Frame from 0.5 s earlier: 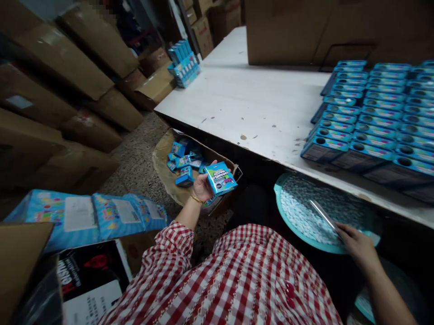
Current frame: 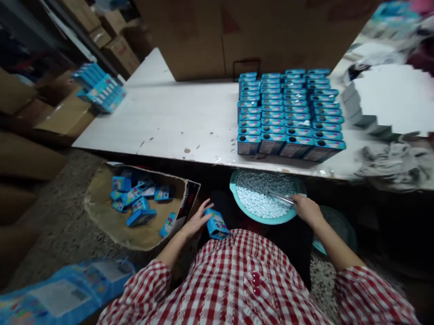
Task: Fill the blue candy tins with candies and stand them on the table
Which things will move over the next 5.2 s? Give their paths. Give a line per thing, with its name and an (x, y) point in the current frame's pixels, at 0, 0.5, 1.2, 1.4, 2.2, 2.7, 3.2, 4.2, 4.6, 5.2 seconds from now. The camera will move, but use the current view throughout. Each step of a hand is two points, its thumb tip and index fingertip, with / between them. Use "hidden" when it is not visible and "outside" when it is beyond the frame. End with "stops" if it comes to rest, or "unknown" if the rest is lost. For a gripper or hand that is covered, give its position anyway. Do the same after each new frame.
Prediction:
metal scoop: (281, 198) (266, 194) (274, 185) (271, 186) (267, 196) (270, 189) (269, 185) (267, 189) (267, 187) (273, 199)
blue candy tin: (216, 224) (234, 219) (252, 182) (259, 184) (245, 181) (247, 181) (258, 187) (243, 178) (256, 186) (243, 179)
left hand: (213, 214)/(215, 206) (224, 230)/(230, 216) (248, 190)/(249, 179) (253, 191)/(257, 180) (241, 185)/(238, 178) (243, 188)/(241, 178) (251, 193)/(256, 183) (240, 186)/(238, 176) (250, 192)/(255, 182) (241, 187)/(238, 177)
right hand: (295, 201)/(288, 199) (273, 197)/(267, 195) (288, 192)/(281, 190) (288, 190)/(279, 190) (274, 198)/(268, 197) (283, 194)/(277, 192) (281, 186)/(277, 189) (279, 194)/(273, 193) (285, 190)/(278, 192) (284, 200)/(277, 200)

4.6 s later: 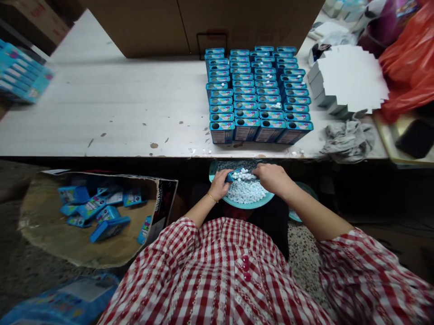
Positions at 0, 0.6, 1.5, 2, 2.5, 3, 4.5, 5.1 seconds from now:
metal scoop: (245, 175) (252, 184) (243, 173) (257, 170) (259, 173) (249, 176) (255, 176) (260, 186)
blue candy tin: (233, 176) (220, 172) (232, 173) (232, 175) (227, 176) (235, 174) (219, 174) (192, 129)
left hand: (230, 182)/(233, 172) (220, 179)/(216, 169) (227, 181)/(230, 169) (223, 184)/(229, 172) (228, 183)/(223, 172) (234, 182)/(232, 172) (214, 181)/(224, 172) (191, 134)/(186, 121)
right hand: (262, 176)/(256, 179) (262, 184)/(256, 185) (260, 174)/(254, 177) (276, 174)/(267, 172) (274, 177)/(267, 173) (267, 179)/(259, 174) (272, 178)/(264, 175) (272, 189)/(264, 190)

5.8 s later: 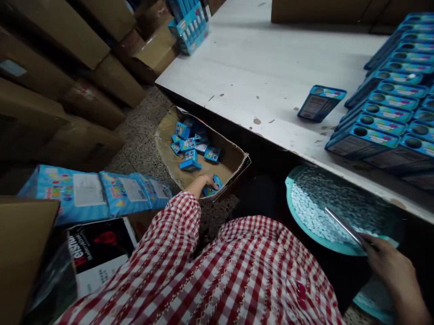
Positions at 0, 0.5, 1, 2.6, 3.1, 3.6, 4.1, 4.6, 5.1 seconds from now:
metal scoop: (346, 227) (341, 225) (330, 216) (393, 225) (340, 200) (343, 206) (337, 220) (338, 206) (349, 208)
blue candy tin: (212, 186) (241, 191) (265, 223) (319, 187) (311, 182) (309, 183) (309, 185) (314, 183) (330, 198)
left hand: (219, 187)/(216, 178) (236, 193)/(241, 171) (266, 237)/(271, 206) (311, 193)/(309, 180) (304, 188)/(301, 174) (301, 188)/(298, 174) (300, 191)/(299, 177) (304, 190)/(304, 176) (313, 202)/(325, 193)
right hand: (362, 242)/(354, 234) (361, 238)/(353, 232) (344, 225)/(333, 218) (416, 247)/(401, 230) (342, 209)/(336, 208) (349, 216)/(341, 216) (349, 227)/(337, 221) (356, 223)/(343, 212) (383, 226)/(365, 222)

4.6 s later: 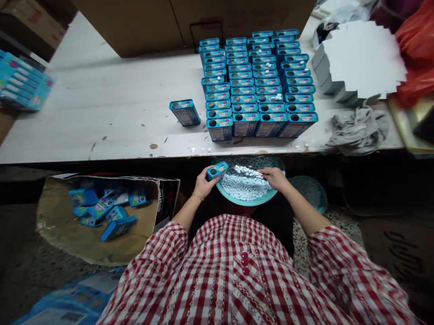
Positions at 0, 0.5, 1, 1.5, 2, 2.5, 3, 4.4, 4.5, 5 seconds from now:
metal scoop: (249, 172) (243, 173) (260, 178) (245, 171) (243, 171) (260, 172) (241, 175) (268, 171) (267, 176) (256, 178)
blue candy tin: (217, 171) (234, 173) (217, 173) (215, 171) (232, 172) (228, 172) (214, 170) (233, 172) (234, 173) (222, 173)
left hand: (220, 177)/(215, 167) (232, 181)/(234, 169) (220, 178)/(216, 169) (217, 177)/(212, 167) (231, 179)/(232, 167) (227, 178)/(226, 167) (218, 176)/(212, 167) (236, 179)/(232, 168) (238, 180)/(235, 168) (221, 179)/(221, 169)
right hand: (262, 176)/(254, 174) (260, 173)/(256, 176) (272, 180)/(265, 180) (258, 175)/(251, 173) (260, 170)/(250, 169) (280, 175)/(270, 175) (251, 177)/(247, 176) (284, 176)/(276, 173) (282, 178)/(273, 176) (268, 181)/(261, 181)

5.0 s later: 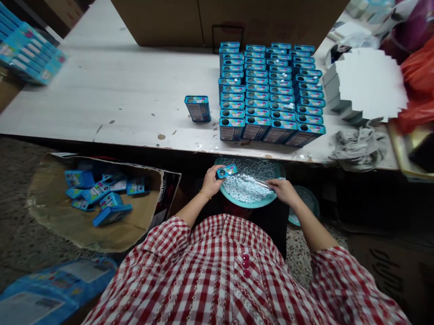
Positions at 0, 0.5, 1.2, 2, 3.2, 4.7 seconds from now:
metal scoop: (258, 181) (262, 175) (267, 196) (253, 185) (251, 182) (266, 178)
blue candy tin: (227, 172) (233, 173) (200, 127) (196, 115) stops
blue candy tin: (136, 186) (136, 186) (136, 186) (143, 183) (202, 189) (229, 171)
left hand: (224, 178)/(226, 168) (225, 180)/(232, 168) (202, 130)/(197, 117) (154, 196)/(142, 180) (201, 186)/(199, 181) (230, 178)/(229, 166)
right hand: (269, 185)/(262, 184) (279, 181)/(270, 178) (279, 201)/(272, 200) (262, 192)/(261, 189) (258, 185)/(251, 181) (282, 182)/(272, 182)

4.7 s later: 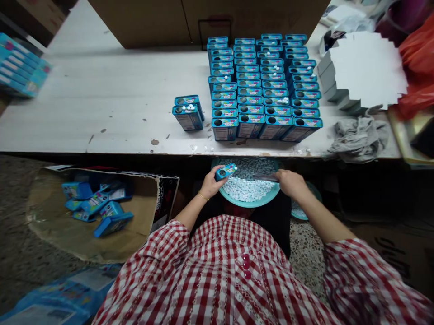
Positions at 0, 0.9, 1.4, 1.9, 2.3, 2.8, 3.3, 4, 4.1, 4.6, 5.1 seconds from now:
metal scoop: (264, 176) (249, 173) (256, 171) (245, 181) (248, 171) (245, 171) (246, 171) (246, 171) (245, 172) (253, 170) (243, 179)
blue candy tin: (226, 172) (235, 171) (234, 172) (218, 171) (228, 170) (235, 172) (219, 170) (231, 171) (233, 172) (232, 173) (219, 174)
left hand: (228, 179)/(225, 167) (235, 179)/(236, 166) (234, 179)/(235, 167) (222, 176)/(216, 166) (229, 176)/(227, 165) (233, 179)/(235, 167) (222, 176)/(217, 166) (230, 178)/(230, 166) (232, 179)/(233, 167) (231, 180)/(232, 168) (221, 179)/(217, 168)
right hand: (281, 179)/(271, 180) (264, 173)/(255, 170) (278, 176)/(268, 176) (249, 180)/(246, 178) (261, 176)/(255, 174) (261, 173)/(259, 176) unknown

